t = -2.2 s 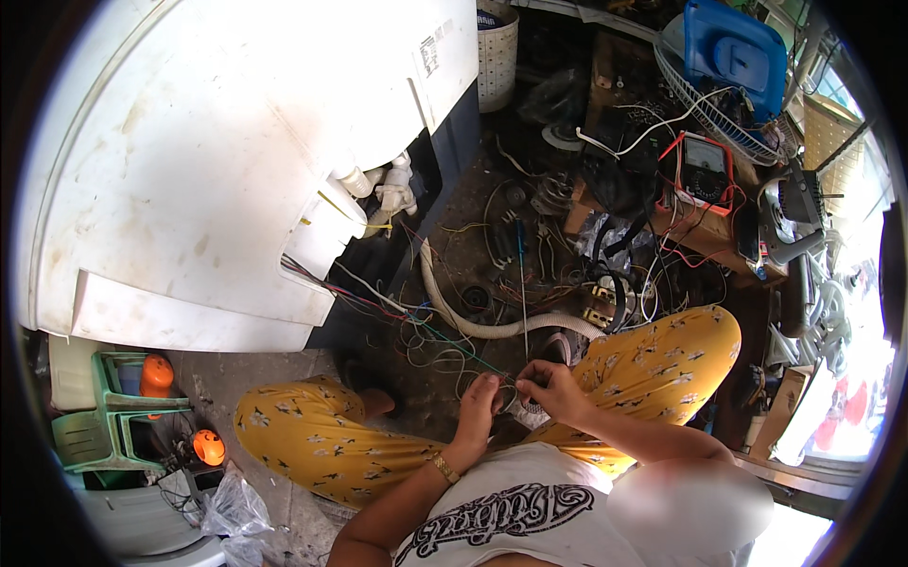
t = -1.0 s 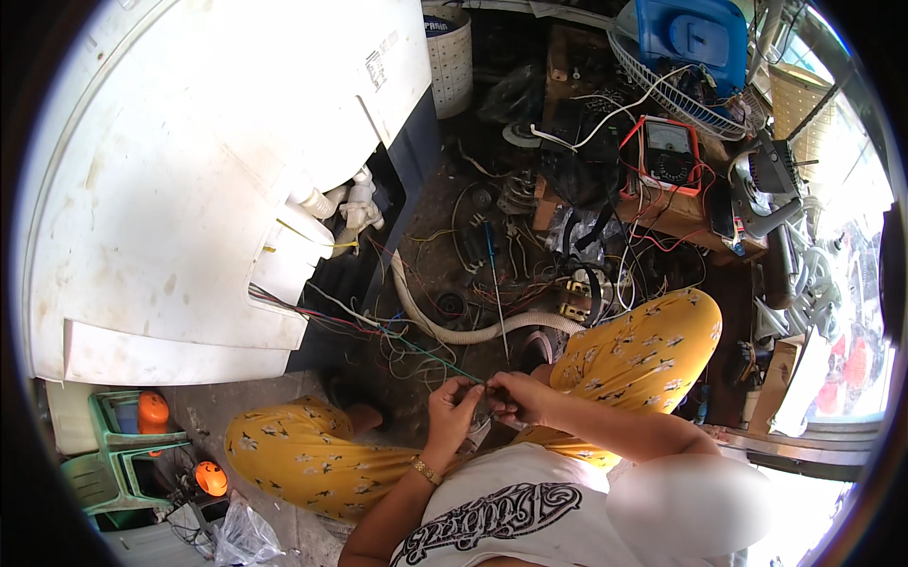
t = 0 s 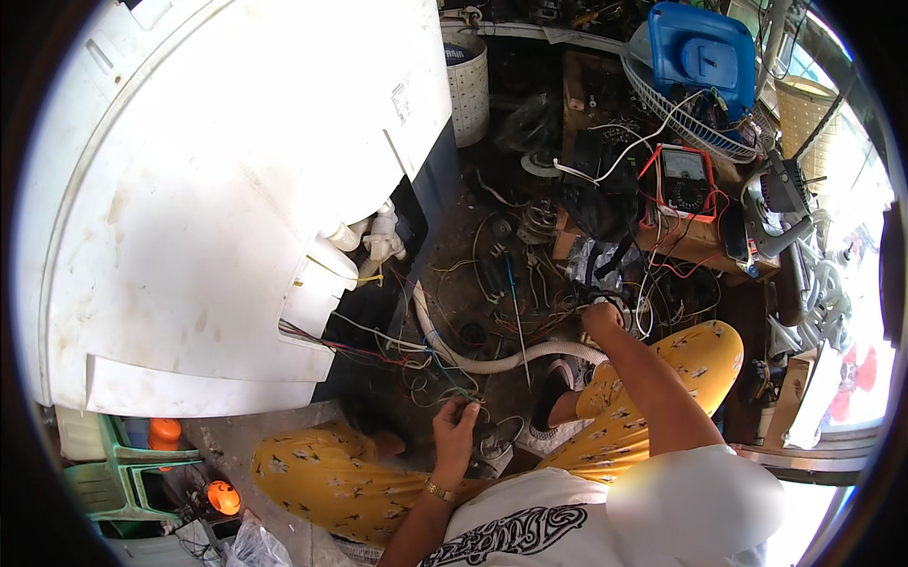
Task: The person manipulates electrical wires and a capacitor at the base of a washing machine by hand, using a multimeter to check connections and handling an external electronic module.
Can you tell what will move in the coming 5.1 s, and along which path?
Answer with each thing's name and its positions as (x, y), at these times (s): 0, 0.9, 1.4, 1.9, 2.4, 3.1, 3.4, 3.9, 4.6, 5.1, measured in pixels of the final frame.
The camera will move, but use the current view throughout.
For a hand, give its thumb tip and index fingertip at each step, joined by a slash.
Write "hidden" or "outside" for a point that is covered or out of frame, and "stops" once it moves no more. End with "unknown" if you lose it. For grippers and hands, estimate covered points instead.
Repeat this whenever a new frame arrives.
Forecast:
green wire: (448, 377) (451, 370) (446, 372) (442, 374) (360, 357) (353, 350) (358, 345) (365, 337) (399, 364) (420, 358)
white corrugated drain hose: (494, 366) (494, 366) (494, 366) (513, 347) (490, 254) (449, 316) (456, 301) (435, 380) (493, 380) (445, 400)
small metal electric motor: (607, 312) (486, 229) (483, 168) (506, 169) stops
left hand: (475, 403)/(477, 403) (482, 397)/(483, 398) (481, 410)/(481, 413) (459, 397)/(460, 397) (349, 371)/(357, 371) (322, 354)/(328, 361) (329, 346)/(334, 351) (337, 333)/(344, 339) (390, 379)/(394, 384) (433, 377)/(432, 383)
right hand: (592, 322)/(594, 321) (498, 221)/(500, 212) (498, 182)/(504, 174) (523, 335)/(520, 325) (451, 172)/(451, 177) (427, 210)/(433, 191) (448, 223)/(453, 208) (435, 364)/(438, 351) (468, 434)/(481, 404) (466, 436)/(468, 424)

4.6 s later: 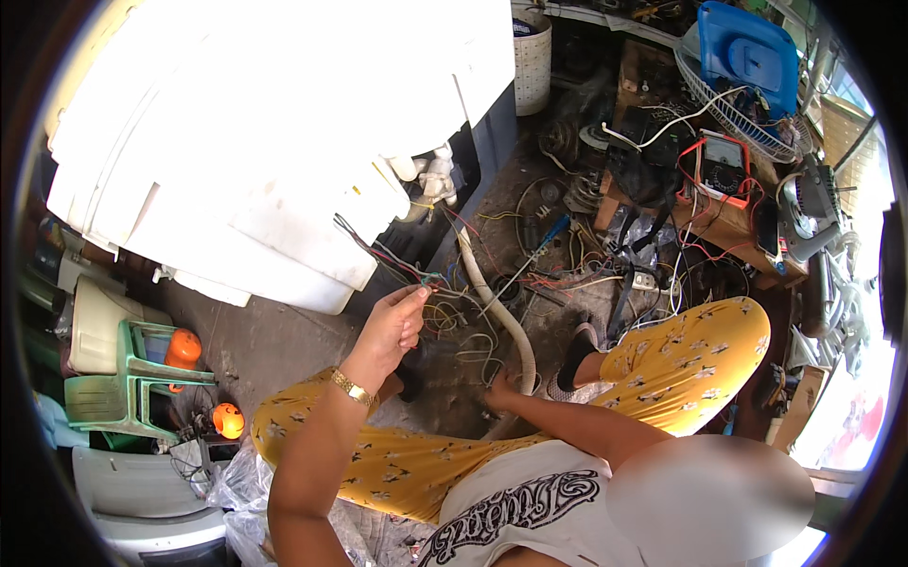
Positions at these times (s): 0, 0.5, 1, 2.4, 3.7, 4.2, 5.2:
green wire: (433, 278) (453, 281) (466, 292) (474, 293) hidden hidden hidden
white corrugated drain hose: (516, 333) (467, 348) (518, 353) stops
black power bank with white label: hidden hidden hidden (641, 123) (689, 147) (689, 167) (690, 175)
left hand: (421, 290)/(424, 298) (462, 301)/(460, 307) (481, 311)/(481, 316) (490, 305)/(490, 304) (493, 308)/(469, 297) (646, 178)/(632, 150) (639, 121)/(619, 112)
right hand: (483, 385)/(501, 358) (481, 389)/(485, 377) (503, 321)/(498, 305) (519, 245)/(530, 237) (709, 147)/(693, 145) (696, 173)/(696, 151) (708, 183)/(696, 166)

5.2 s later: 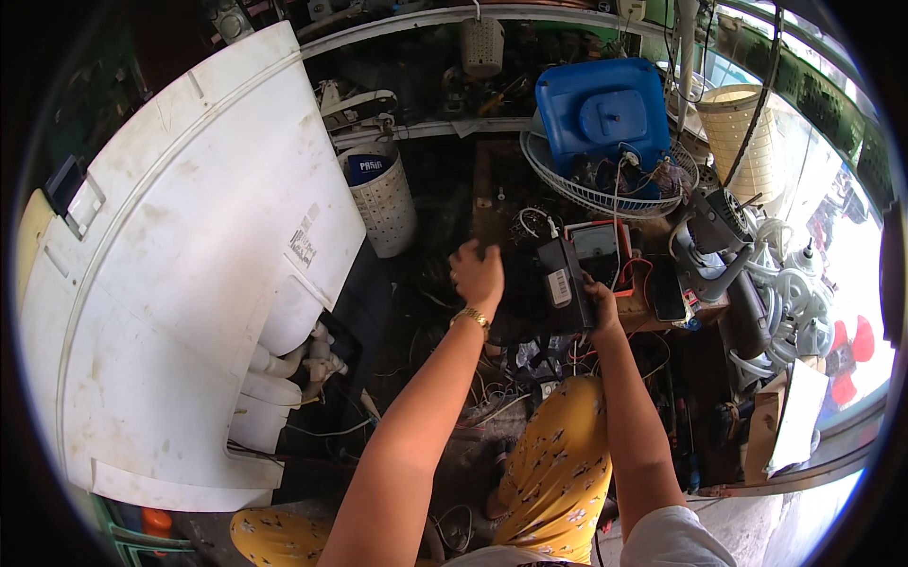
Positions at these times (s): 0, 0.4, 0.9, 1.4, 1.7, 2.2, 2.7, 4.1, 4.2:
black power bank with white label: (565, 285) (565, 286) (561, 288) (561, 286) (567, 287) (560, 287) (600, 279) (367, 550) (362, 555)
black electronic module with fan vent and straps: (521, 295) (505, 296) (518, 292) (505, 297) (522, 294) (520, 296) (564, 322) (366, 566) outside
left hand: (496, 250)/(474, 245) (478, 287)/(459, 279) (525, 267)/(497, 252) (487, 285)/(466, 289) (506, 267)/(496, 271) (525, 275)/(502, 267) (541, 261)/(513, 232) (383, 558)/(359, 519) (379, 559)/(364, 518)
right hand: (587, 285)/(572, 268) (588, 288)/(570, 271) (585, 290)/(569, 268) (579, 274)/(565, 278) (582, 274)/(563, 277) (581, 273)/(562, 276) (628, 263)/(585, 260) (394, 547)/(387, 494) (387, 552)/(381, 500)

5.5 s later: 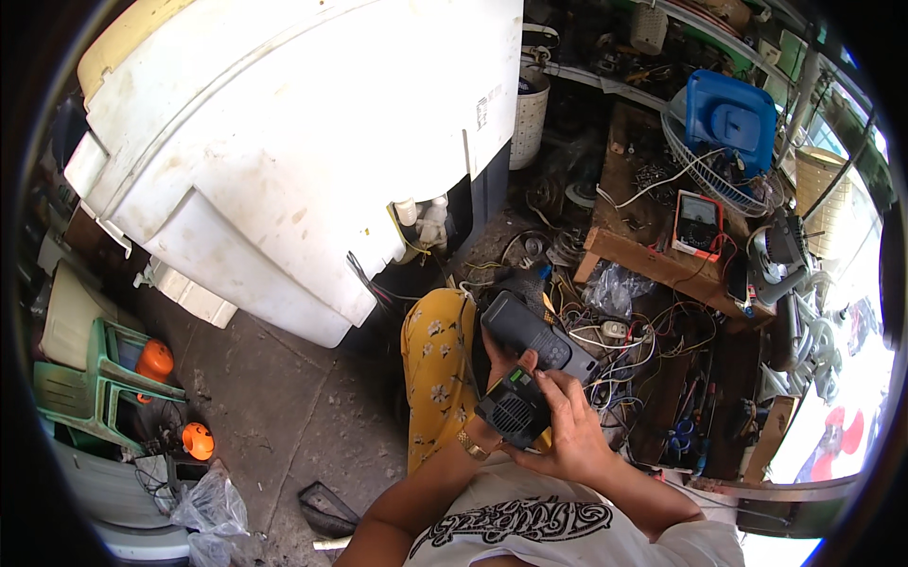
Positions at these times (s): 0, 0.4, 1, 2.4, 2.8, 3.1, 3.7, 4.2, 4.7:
black power bank with white label: (539, 340) (544, 342) (544, 340) (590, 334) (593, 340) (588, 350) (574, 335) (516, 331) (552, 328)
black electronic module with fan vent and straps: (512, 407) (515, 391) (517, 391) (510, 359) (501, 360) (517, 355) (493, 367) (468, 354) (511, 356)
left hand: (513, 360)/(521, 322) (457, 364)/(503, 337) (477, 369)/(510, 337) (467, 342)/(500, 328) (460, 347)/(490, 337) (498, 348)/(503, 335) (457, 361)/(464, 344) (446, 350)/(433, 329) (492, 342)/(495, 328)
right hand: (513, 450)/(543, 372) (506, 426)/(543, 358) (554, 361)/(566, 321) (614, 346)/(577, 315) (620, 351)/(586, 319) (615, 358)/(582, 329) (594, 333)/(562, 325) (531, 328)/(535, 310) (572, 321)/(563, 310)

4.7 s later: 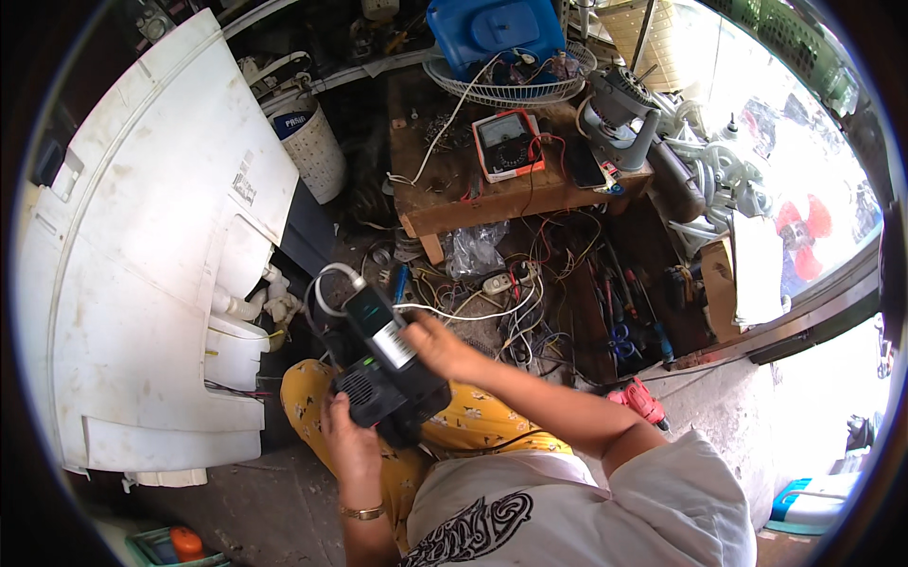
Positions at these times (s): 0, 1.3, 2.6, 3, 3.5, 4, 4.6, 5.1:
green wire: hidden hidden (327, 335) (327, 335) (327, 335) (327, 335) (352, 339) (354, 341)
black power bank with white label: (393, 344) (640, 318) hidden hidden hidden hidden hidden hidden
black electronic module with fan vent and straps: (367, 393) (622, 328) hidden hidden hidden hidden hidden hidden
left hand: (340, 392)/(341, 376) (623, 322)/(601, 303) (386, 401)/(379, 403) (394, 372)/(389, 371) (392, 387)/(390, 386) (387, 374)/(373, 370) (407, 360)/(406, 360) (406, 358)/(406, 357)
right hand: (398, 331)/(400, 319) (651, 314)/(650, 313) (397, 330)/(395, 325) (429, 355)/(429, 350) (413, 357)/(406, 344) (410, 357)/(409, 349) (411, 352)/(404, 344) (413, 359)/(418, 361)

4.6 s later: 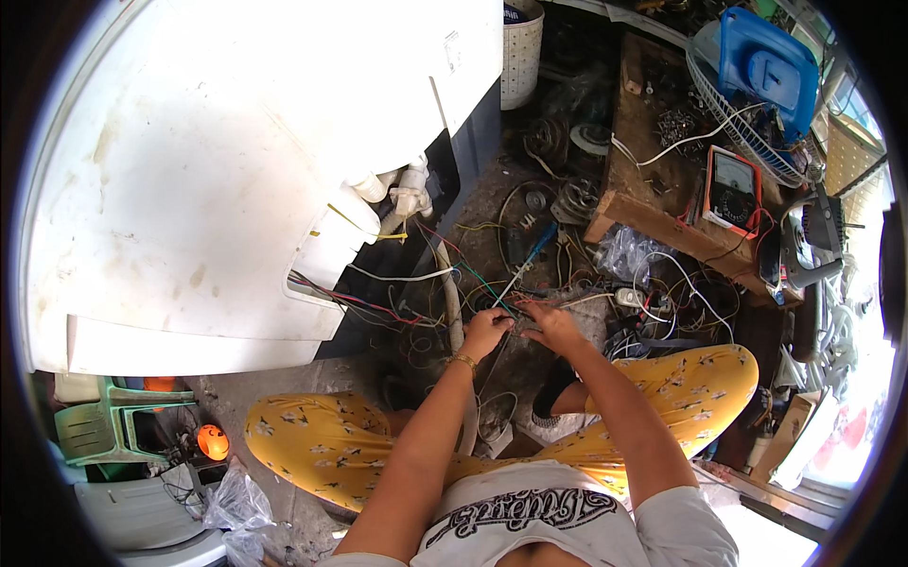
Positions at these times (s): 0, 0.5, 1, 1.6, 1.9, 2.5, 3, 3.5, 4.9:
left hand: (509, 321)/(508, 319) (513, 322)/(513, 319) (521, 324)/(519, 321) (454, 324)/(447, 315) (425, 365)/(424, 364) (466, 326)/(458, 315) (472, 323)/(472, 320) (473, 321)/(471, 315) (497, 315)/(498, 312)
right hand: (527, 322)/(526, 311) (522, 329)/(525, 333) (527, 325)/(529, 330) (538, 313)/(536, 320) (535, 312)/(535, 320) (518, 311)/(525, 295) (511, 324)/(512, 319) stops

